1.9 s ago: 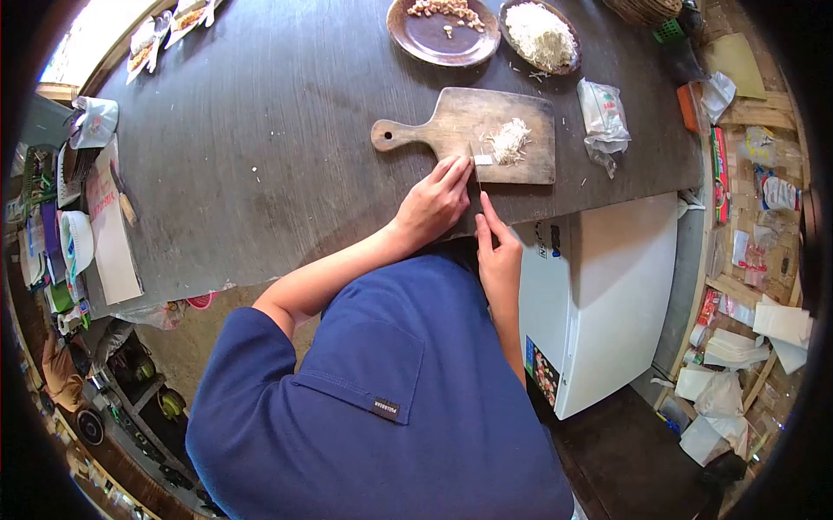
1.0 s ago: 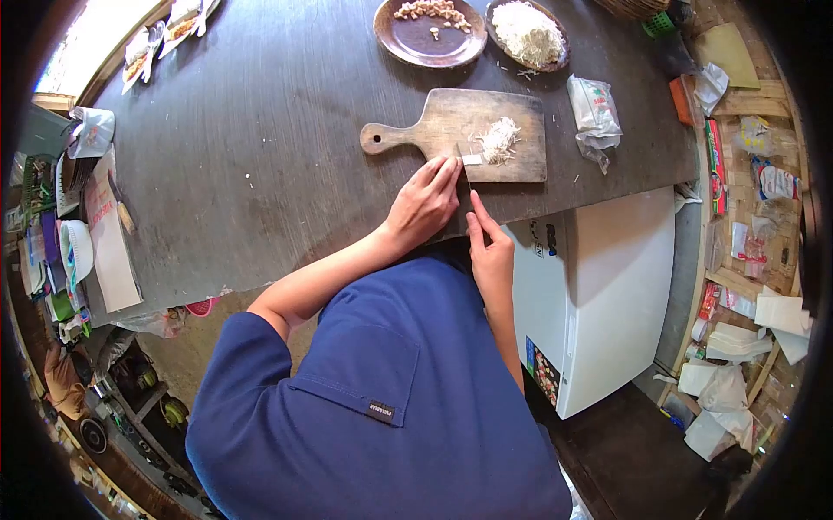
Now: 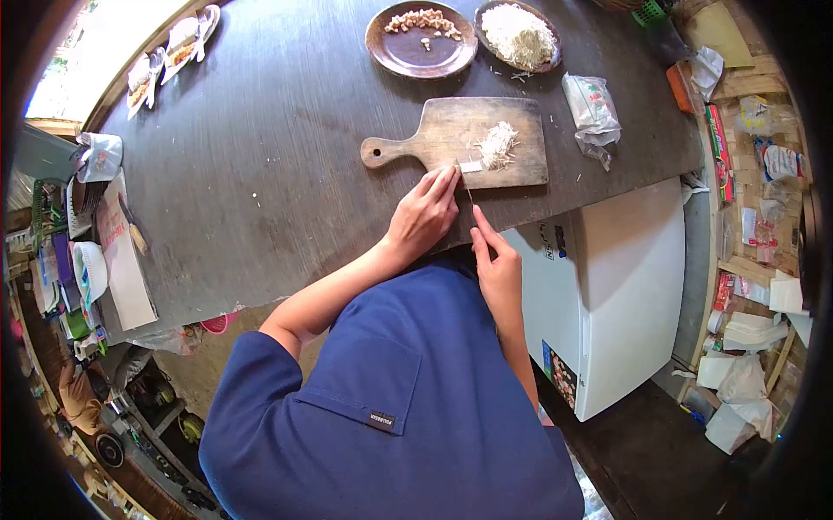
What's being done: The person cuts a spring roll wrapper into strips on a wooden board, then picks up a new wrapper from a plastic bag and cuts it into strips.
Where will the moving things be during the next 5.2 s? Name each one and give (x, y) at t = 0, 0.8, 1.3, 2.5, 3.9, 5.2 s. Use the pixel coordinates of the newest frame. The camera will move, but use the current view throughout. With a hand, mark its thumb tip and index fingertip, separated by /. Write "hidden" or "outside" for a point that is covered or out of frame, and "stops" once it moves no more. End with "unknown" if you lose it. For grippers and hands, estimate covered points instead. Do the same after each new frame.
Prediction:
small kitchen knife: (470, 195) (468, 193) (469, 200) (460, 177) (464, 189) (464, 195)
right hand: (472, 231)/(476, 205) (471, 229)/(473, 205) (471, 236)/(474, 213) (464, 213)/(469, 186) (466, 224)/(470, 199) (466, 230)/(469, 207)

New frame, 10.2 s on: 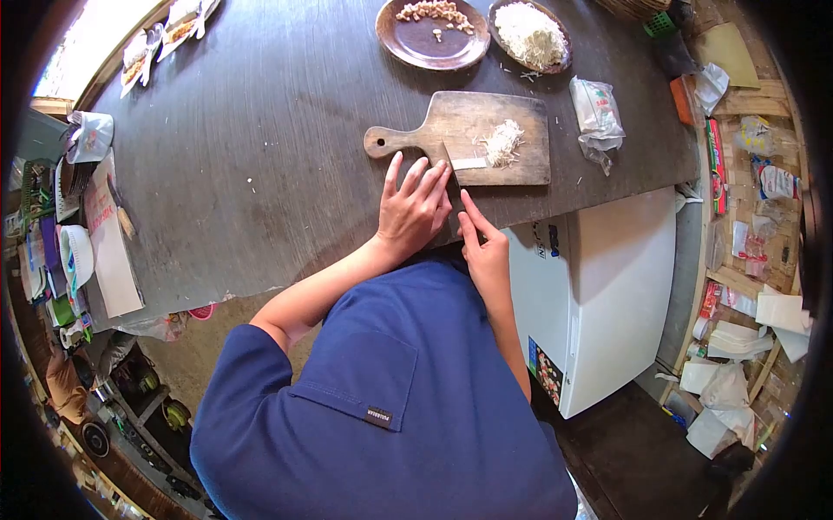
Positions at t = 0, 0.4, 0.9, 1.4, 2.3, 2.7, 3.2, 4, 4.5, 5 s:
small kitchen knife: (457, 179) (459, 183) (458, 188) (461, 187) (467, 186) (484, 184) (482, 190) (477, 202) (474, 172) (476, 194)
left hand: (440, 195)/(445, 168) (440, 196)/(445, 167) (438, 196)/(443, 169) (441, 196)/(444, 168) (437, 184)/(443, 167) (456, 173)/(459, 164) (457, 172)/(462, 163) (457, 175)/(463, 168) (459, 171)/(464, 162) (459, 169)/(462, 162)

